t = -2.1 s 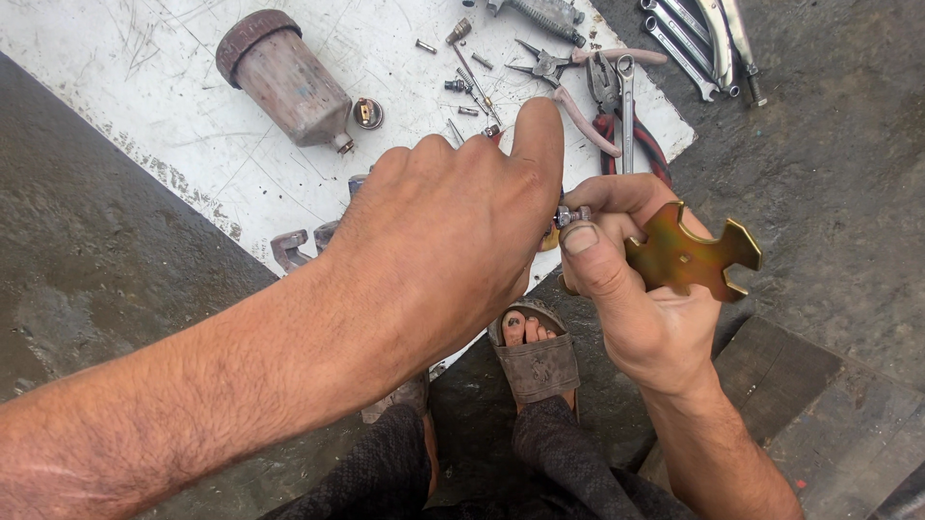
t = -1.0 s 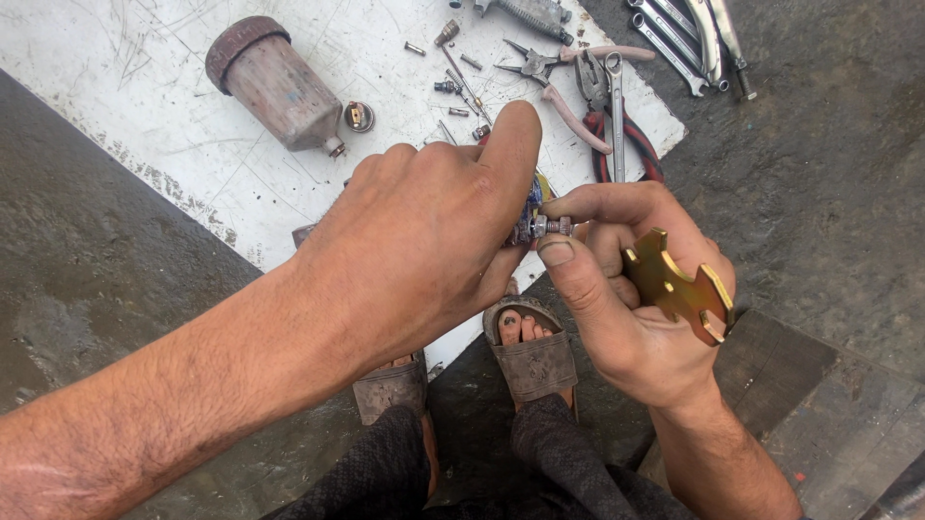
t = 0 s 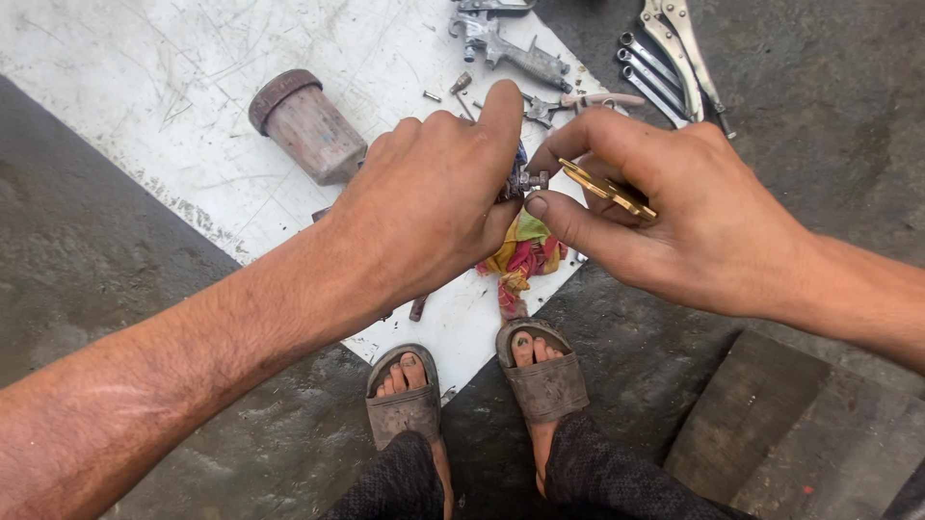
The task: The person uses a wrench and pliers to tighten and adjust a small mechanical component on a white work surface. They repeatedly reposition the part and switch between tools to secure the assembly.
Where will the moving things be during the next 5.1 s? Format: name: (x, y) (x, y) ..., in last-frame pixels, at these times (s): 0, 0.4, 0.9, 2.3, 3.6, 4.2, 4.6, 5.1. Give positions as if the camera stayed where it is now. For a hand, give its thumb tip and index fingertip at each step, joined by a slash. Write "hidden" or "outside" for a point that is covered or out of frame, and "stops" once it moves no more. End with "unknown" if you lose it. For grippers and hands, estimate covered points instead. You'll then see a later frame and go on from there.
paint-stained spray gun body with blue trim: (516, 176) (503, 201) (499, 237) (517, 248) (530, 244) (547, 236) (531, 232) (407, 319)
flat brass-colored multi-size wrench: (607, 191) (592, 222) (588, 263) (634, 306) (653, 264) (667, 252) (665, 249) (630, 223)
left hand: (500, 197)/(489, 133) (490, 227)/(477, 170) (496, 255)/(471, 200) (537, 274)/(514, 212) (528, 264)/(507, 187) (540, 263)/(570, 187) (538, 269)/(540, 178) (543, 190)/(573, 233)
right hand: (544, 207)/(548, 178) (534, 239)/(539, 215) (538, 265)/(540, 235) (567, 266)/(581, 246) (568, 251)/(573, 226) (574, 247)/(583, 227) (572, 248)/(577, 214) (556, 233)/(555, 215)

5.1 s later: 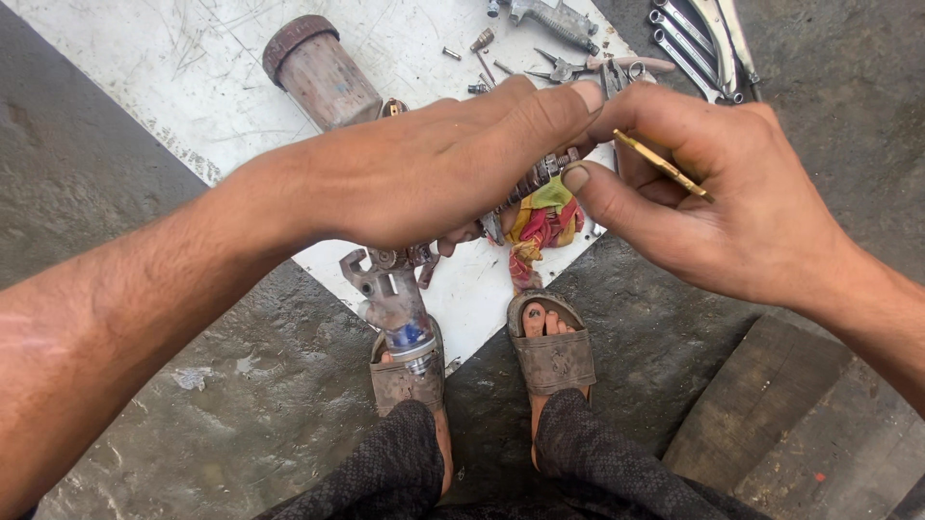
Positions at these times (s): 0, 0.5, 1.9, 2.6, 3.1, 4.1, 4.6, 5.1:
paint-stained spray gun body with blue trim: (419, 257) (508, 193) (388, 266) (485, 164) (521, 164) (526, 163) stops
flat brass-colored multi-size wrench: (662, 165) (589, 198) (588, 168) (600, 165) (641, 194) (641, 189) (638, 193) (624, 179)
left hand: (577, 97)/(600, 173) (532, 221)/(513, 185) (527, 133)/(510, 169) (527, 187)/(510, 170) (542, 185)/(525, 147) (545, 198)/(533, 140) (538, 194)/(513, 144) (533, 188)/(509, 144)
right hand: (581, 176)/(581, 156) (540, 208)/(541, 198) (547, 181)/(539, 161) (550, 178)/(544, 155) (573, 185)/(573, 156) (571, 179)/(576, 159) (569, 182)/(573, 159) (565, 181)/(565, 157)

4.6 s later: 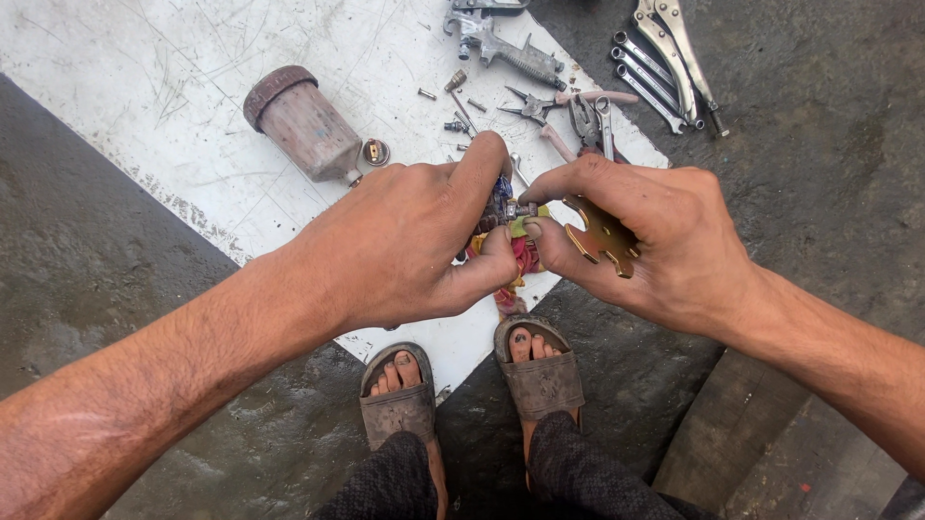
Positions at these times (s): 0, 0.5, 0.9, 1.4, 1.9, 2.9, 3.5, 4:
paint-stained spray gun body with blue trim: (494, 211) (492, 204) (495, 214) (493, 213) (499, 213) (432, 222) (443, 222) (445, 221)
flat brass-colored multi-size wrench: (600, 235) (587, 223) (579, 215) (595, 216) (599, 209) (523, 301) (531, 319) (533, 322)
left hand: (508, 238)/(481, 193) (503, 233)/(477, 192) (499, 244)/(481, 193) (502, 245)/(477, 199) (506, 249)/(486, 197) (443, 123)/(439, 138) (412, 108)/(422, 129) (406, 117)/(435, 137)
right hand: (535, 227)/(537, 206) (532, 226)/(530, 203) (519, 238)/(521, 222) (524, 237)/(518, 214) (528, 235)/(525, 216) (463, 343)/(523, 339) (475, 321)/(532, 308) (480, 316)/(545, 315)

